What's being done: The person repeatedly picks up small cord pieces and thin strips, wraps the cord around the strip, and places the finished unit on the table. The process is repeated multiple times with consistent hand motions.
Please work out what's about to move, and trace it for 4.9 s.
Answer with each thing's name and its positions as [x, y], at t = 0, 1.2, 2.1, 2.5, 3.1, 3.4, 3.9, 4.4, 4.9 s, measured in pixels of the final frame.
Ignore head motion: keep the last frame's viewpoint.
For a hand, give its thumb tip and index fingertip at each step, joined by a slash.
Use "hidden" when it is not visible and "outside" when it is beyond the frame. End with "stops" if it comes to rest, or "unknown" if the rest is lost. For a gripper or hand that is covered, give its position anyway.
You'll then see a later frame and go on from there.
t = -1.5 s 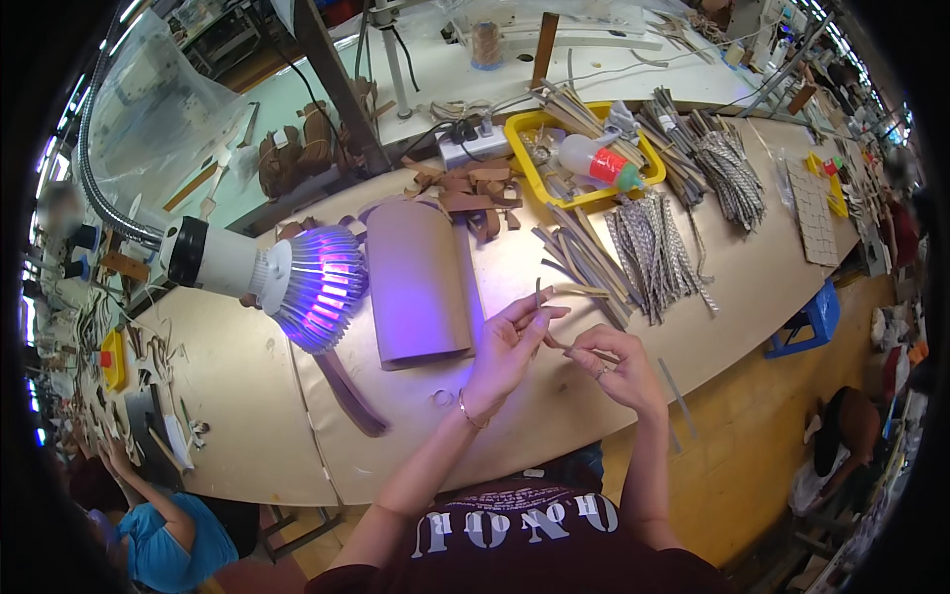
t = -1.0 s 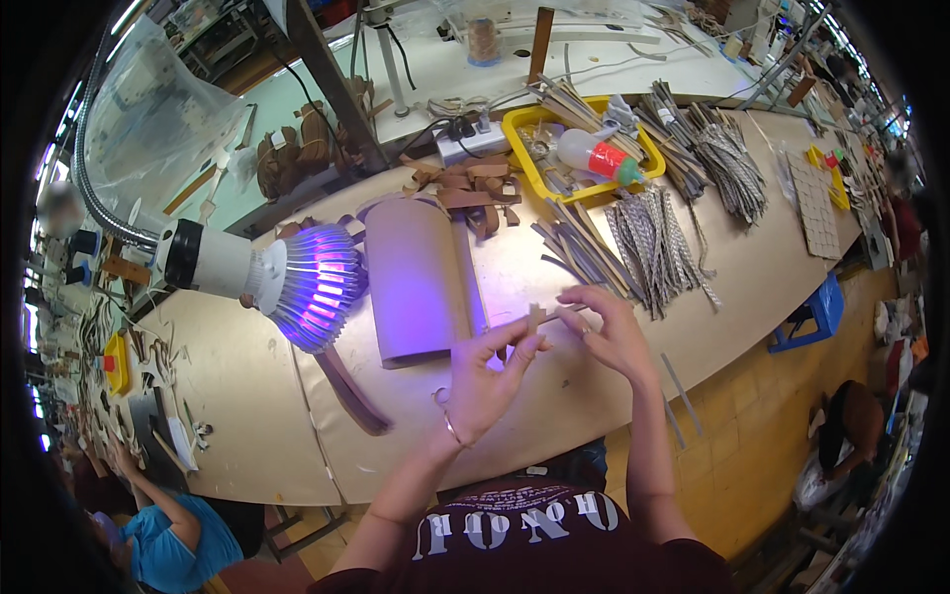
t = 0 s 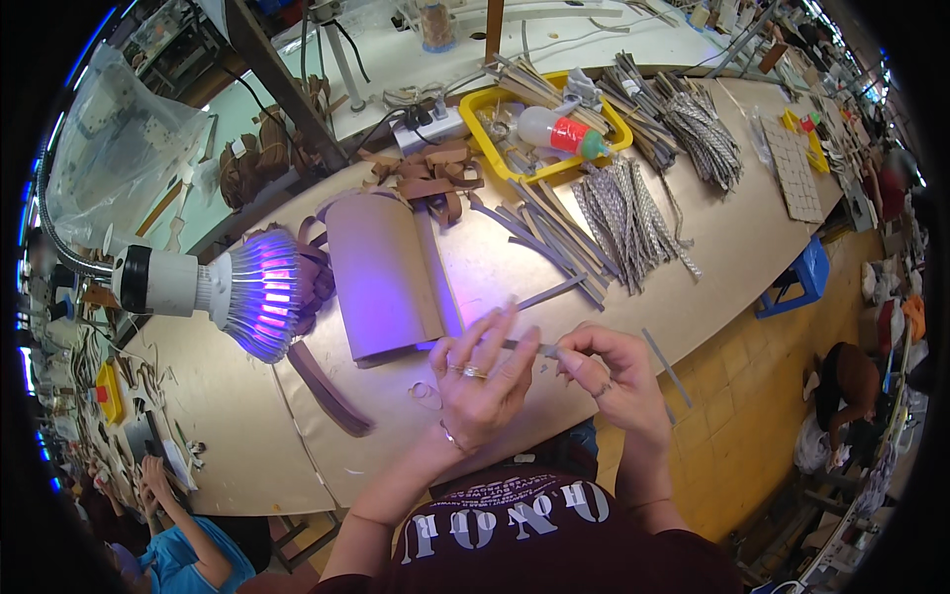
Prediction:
thin grey strip: [540, 349] [494, 385] [489, 377] [493, 380] [494, 379] [496, 377] [490, 372] [442, 368] [540, 407]
left hand: [521, 355]/[532, 329] [508, 391]/[501, 355] [482, 384]/[482, 374] [487, 393]/[490, 380] [484, 393]/[491, 383] [486, 390]/[491, 378] [484, 384]/[484, 372] [444, 363]/[451, 362] [387, 360]/[406, 338]
right hand: [561, 359]/[554, 361] [531, 386]/[522, 383] [511, 383]/[504, 373] [511, 390]/[498, 390] [511, 391]/[506, 391] [512, 388]/[509, 385] [510, 381]/[509, 373] [551, 419]/[546, 387] [635, 437]/[632, 429]

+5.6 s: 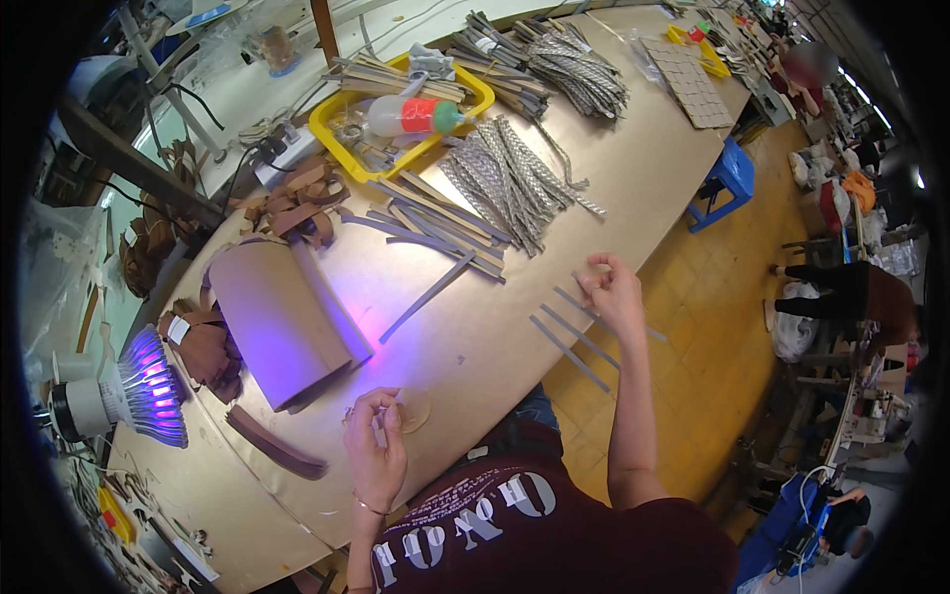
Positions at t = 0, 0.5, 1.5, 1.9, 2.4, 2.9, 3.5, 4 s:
thin grey strip: [426, 296] [426, 296] [372, 364] [365, 363] [347, 360] [351, 360] [360, 364] [345, 397]
left hand: [391, 408]/[390, 408] [402, 411]/[397, 403] [342, 375]/[320, 343] [359, 373]/[342, 355] [383, 377]/[371, 365] [387, 377]/[372, 363] [385, 383]/[376, 370] [244, 435]/[251, 419]
right hand: [581, 275]/[591, 266] [579, 267]/[608, 247] [417, 385]/[408, 382] [420, 331]/[417, 315] [392, 380]/[386, 376] [394, 377]/[389, 376] [397, 383]/[396, 374] [448, 366]/[448, 360]

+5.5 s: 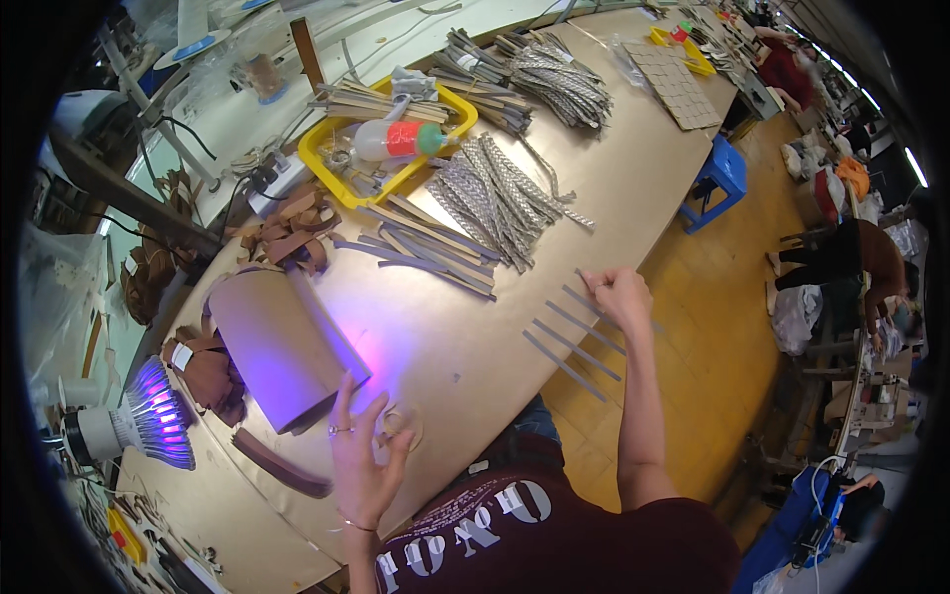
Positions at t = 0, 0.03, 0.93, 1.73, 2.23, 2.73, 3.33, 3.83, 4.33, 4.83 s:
thin grey strip: hidden hidden [440, 257] [384, 285] [400, 343] [418, 364] [417, 375] [401, 361] stops
thin grey strip: hidden hidden [383, 238] [378, 284] stops
left hand: [408, 430]/[386, 396] [409, 429]/[386, 394] [414, 430]/[398, 403] [400, 281]/[374, 263] [349, 335]/[343, 306] [409, 368]/[411, 338] [419, 374]/[415, 362] [424, 377]/[415, 360] stops
right hand: [587, 274]/[600, 291] [584, 273]/[601, 291] [445, 263]/[458, 257] [515, 272]/[513, 275] [448, 349]/[451, 350] [425, 400]/[430, 390] [438, 379]/[436, 374] stops

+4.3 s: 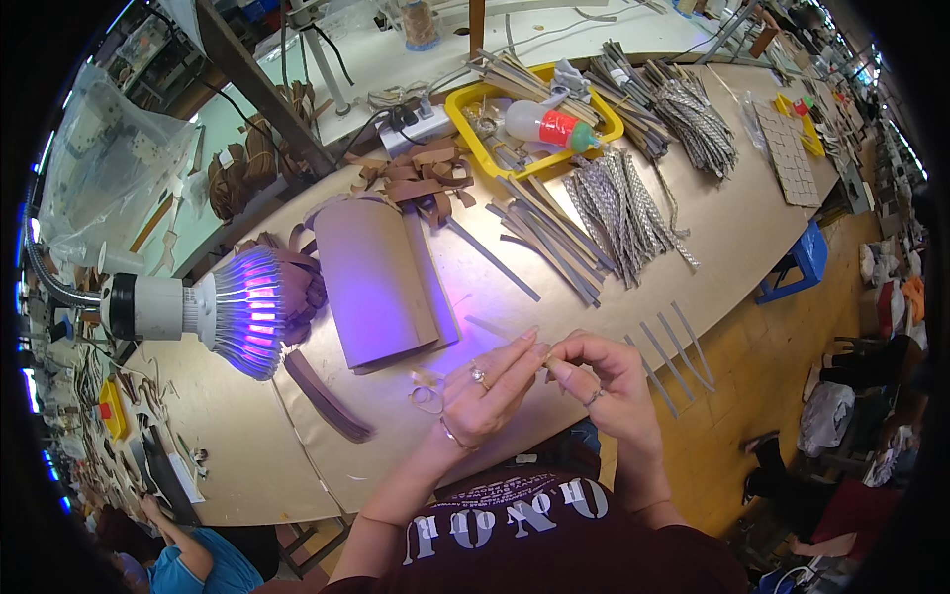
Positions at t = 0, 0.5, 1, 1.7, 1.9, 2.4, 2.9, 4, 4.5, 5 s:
thin grey strip: [512, 339] [516, 337] [539, 354] [533, 348] [530, 351] [533, 341] [516, 360] [739, 336] [700, 327] hidden
tan backing paper strip: hidden hidden hidden hidden hidden hidden [503, 353] [467, 359] [464, 387] hidden
left hand: [526, 363]/[534, 343] [528, 362]/[534, 344] [524, 365]/[534, 340] [525, 359]/[530, 339] [520, 356]/[527, 337] [521, 358]/[523, 336] [486, 339]/[510, 345] [446, 340]/[459, 346] [451, 377]/[457, 379] [458, 378]/[449, 362]
right hand: [553, 369]/[543, 364] [554, 365]/[545, 366] [551, 361]/[546, 360] [544, 360]/[546, 352] [541, 360]/[541, 352] [540, 361]/[542, 355] [549, 381]/[547, 341] [747, 330]/[744, 327] [687, 303]/[716, 312] [642, 218]/[648, 215]

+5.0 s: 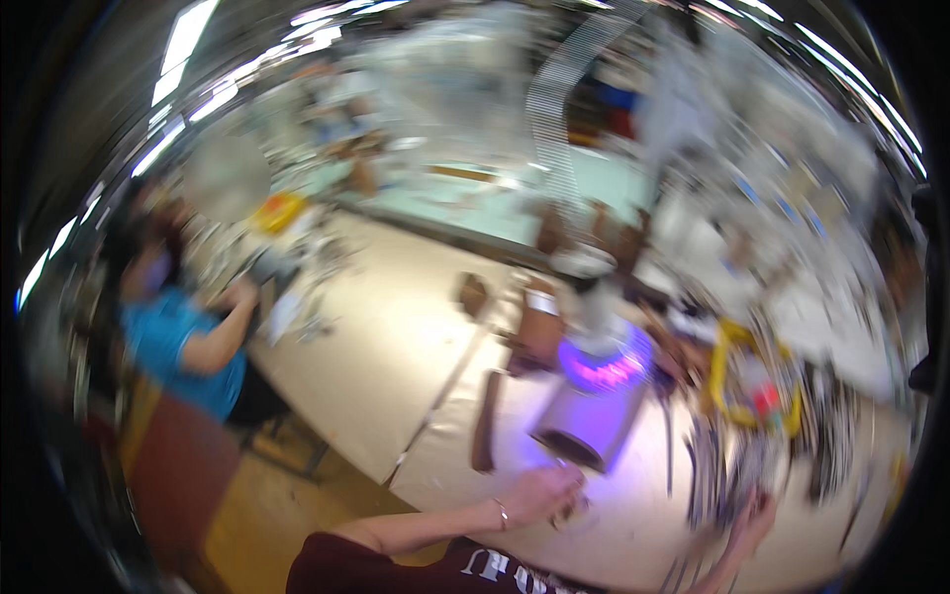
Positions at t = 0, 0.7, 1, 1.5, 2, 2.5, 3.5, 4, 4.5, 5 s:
thin grey strip: hidden hidden hidden hidden hidden [656, 491] [637, 485] [638, 483] [622, 508] [538, 458]
tan backing paper strip: hidden hidden hidden hidden hidden hidden hidden hidden [649, 552] [733, 572]
left hand: [575, 495]/[581, 481] [600, 525]/[612, 515] [607, 526]/[620, 517] [617, 521]/[629, 512] [620, 521]/[632, 510] [642, 494]/[659, 478] [617, 509]/[632, 499] [620, 512]/[633, 503] [598, 488]/[603, 487] [479, 448]/[484, 448]
right hand: [756, 492]/[760, 494] [729, 451]/[735, 447] [729, 450]/[735, 447] [728, 454]/[735, 449] [727, 463]/[735, 457] [656, 508]/[648, 510] [633, 517]/[634, 513] [630, 517]/[636, 511] [673, 561]/[678, 559] [736, 570]/[738, 558]

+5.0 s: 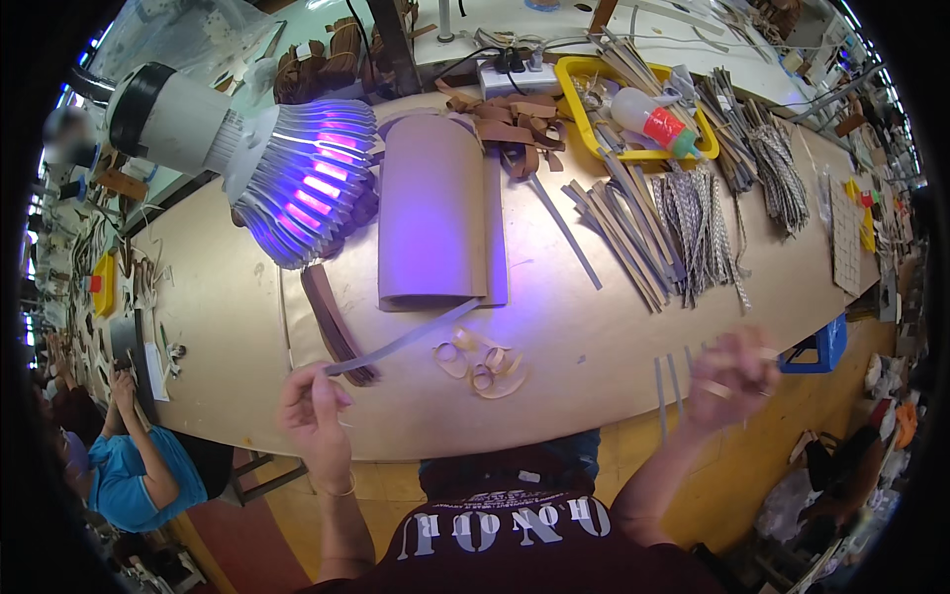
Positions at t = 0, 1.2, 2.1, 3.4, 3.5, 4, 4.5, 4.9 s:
thin grey strip: [404, 339] [740, 374] [737, 359] hidden hidden [770, 344] stops
thin grey strip: hidden hidden hidden [646, 192] [632, 200] [542, 274] [551, 283] [549, 285]
tan backing paper strip: [742, 368] [625, 326] [625, 326] [625, 326] [625, 326] hidden hidden hidden
left hand: [329, 374]/[335, 370] [380, 466]/[382, 465] [254, 383]/[249, 372] [495, 382]/[511, 335] [543, 312]/[549, 258] [518, 278]/[518, 248] [527, 292]/[541, 259] [530, 294]/[542, 257]
right hand: [747, 372]/[741, 354] [737, 364]/[733, 369] [738, 339]/[764, 360] [648, 205]/[645, 204] [636, 233]/[632, 235] [566, 287]/[560, 277] [556, 297]/[549, 292] [560, 295]/[550, 289]

